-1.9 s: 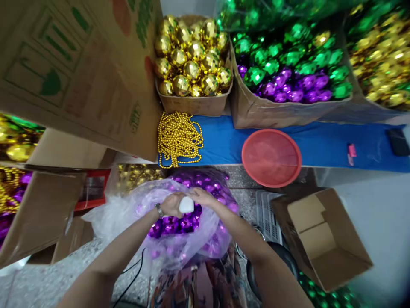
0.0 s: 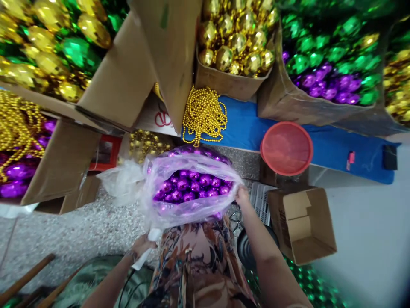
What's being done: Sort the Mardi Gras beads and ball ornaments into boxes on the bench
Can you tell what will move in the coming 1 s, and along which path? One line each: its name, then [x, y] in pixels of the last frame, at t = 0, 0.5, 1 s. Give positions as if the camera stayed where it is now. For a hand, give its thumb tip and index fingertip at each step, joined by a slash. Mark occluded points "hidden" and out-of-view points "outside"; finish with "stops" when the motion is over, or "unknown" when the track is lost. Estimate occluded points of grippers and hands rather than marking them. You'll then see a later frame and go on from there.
white handheld device with black cable: [147, 248] [153, 242] [154, 211]
left hand: [154, 246]/[153, 242] [157, 242]/[163, 228] [159, 206]/[160, 203]

